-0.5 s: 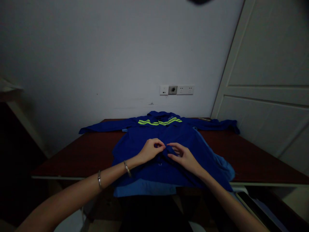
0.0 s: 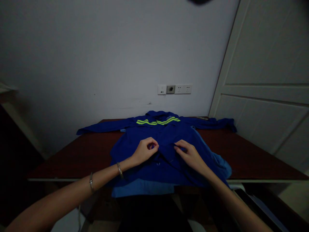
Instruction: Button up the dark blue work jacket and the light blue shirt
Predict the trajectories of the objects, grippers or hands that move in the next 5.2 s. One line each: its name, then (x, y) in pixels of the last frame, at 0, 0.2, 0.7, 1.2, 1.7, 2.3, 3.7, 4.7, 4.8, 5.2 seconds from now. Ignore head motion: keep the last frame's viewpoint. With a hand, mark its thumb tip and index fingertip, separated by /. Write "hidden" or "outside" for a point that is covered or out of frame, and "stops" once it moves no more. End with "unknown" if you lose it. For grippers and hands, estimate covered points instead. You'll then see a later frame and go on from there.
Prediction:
left hand: (158, 147)/(158, 148) (157, 164)/(158, 164) (158, 165)/(158, 167) (158, 146)/(160, 147) (163, 151)/(164, 150) (163, 155)/(166, 155) (158, 160)/(162, 160) (160, 160)/(162, 152) (160, 159)/(163, 154) (158, 154)/(159, 155)
right hand: (176, 147)/(172, 147) (176, 144)/(175, 148) (176, 142)/(178, 148) (173, 141)/(172, 144) (170, 144)/(166, 145) (168, 149)/(167, 154) (168, 153)/(165, 155) (163, 156)/(164, 157) (163, 155)/(164, 157) (163, 152)/(163, 154)

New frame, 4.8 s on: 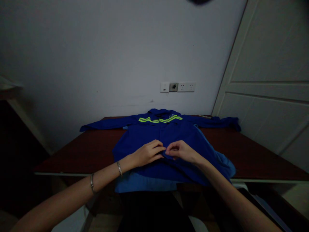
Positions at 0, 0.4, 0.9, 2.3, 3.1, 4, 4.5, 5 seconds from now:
left hand: (162, 157)/(165, 151) (161, 151)/(162, 152) (160, 152)/(163, 152) (164, 151)/(164, 150) (164, 152)/(163, 152) (157, 154)/(158, 153) (126, 154)/(121, 155) (122, 159)/(111, 164)
right hand: (165, 153)/(166, 155) (165, 150)/(165, 151) (166, 149)/(163, 144) (166, 147)/(166, 142) (164, 147)/(162, 139) (176, 168)/(170, 157) (186, 179)/(182, 180) (182, 177)/(178, 181)

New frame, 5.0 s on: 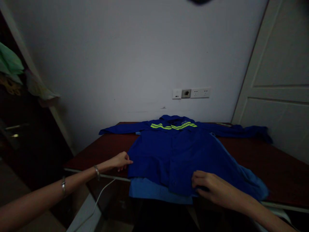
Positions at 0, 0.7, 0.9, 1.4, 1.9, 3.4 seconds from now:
left hand: (136, 163)/(127, 167) (122, 167)/(118, 168) (121, 166)/(118, 166) (128, 133)/(127, 136) (140, 119)/(139, 121) (161, 121)/(159, 120)
right hand: (200, 189)/(195, 193) (199, 199)/(193, 190) (195, 173)/(193, 174) (209, 136)/(208, 135) (195, 126)/(194, 125) (191, 131)/(190, 128)

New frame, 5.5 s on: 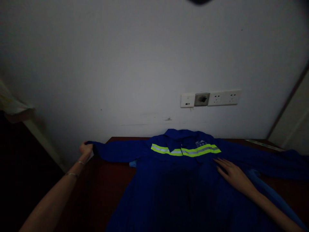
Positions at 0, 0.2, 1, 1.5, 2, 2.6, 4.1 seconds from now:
dark blue work jacket with reflective stripes: (182, 182) (184, 184) (186, 194) (185, 197) (185, 196) (187, 199) (192, 210)
left hand: (95, 142)/(90, 139) (111, 129)/(107, 122) (155, 182)/(158, 182) (159, 174)/(161, 170) (163, 178)/(166, 176) (160, 169)/(162, 169) (163, 154)/(163, 153)
right hand: (217, 168)/(214, 160) (217, 167)/(214, 160) (194, 168)/(188, 162) (171, 175)/(167, 169) (172, 174)/(173, 176) (168, 168)/(162, 165) (173, 158)/(172, 155)

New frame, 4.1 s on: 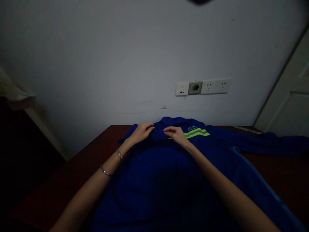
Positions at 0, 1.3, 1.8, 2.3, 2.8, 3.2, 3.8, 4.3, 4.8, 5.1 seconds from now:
dark blue work jacket with reflective stripes: (176, 169) (173, 162) stops
left hand: (154, 129)/(155, 130) (154, 139)/(156, 139) (153, 138)/(156, 138) (153, 137)/(157, 136) (156, 134)/(158, 131) stops
right hand: (164, 133)/(163, 132) (163, 132)/(160, 132) (161, 133)/(159, 133) stops

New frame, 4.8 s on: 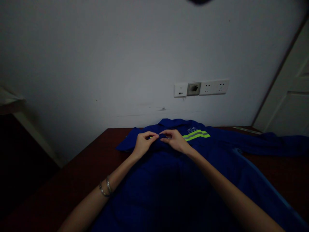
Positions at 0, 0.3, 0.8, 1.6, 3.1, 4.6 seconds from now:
right hand: (161, 140)/(158, 136) (161, 140)/(158, 136) (160, 140)/(159, 136) (159, 142)/(159, 139) (160, 144)/(162, 146) (159, 141)/(162, 144)

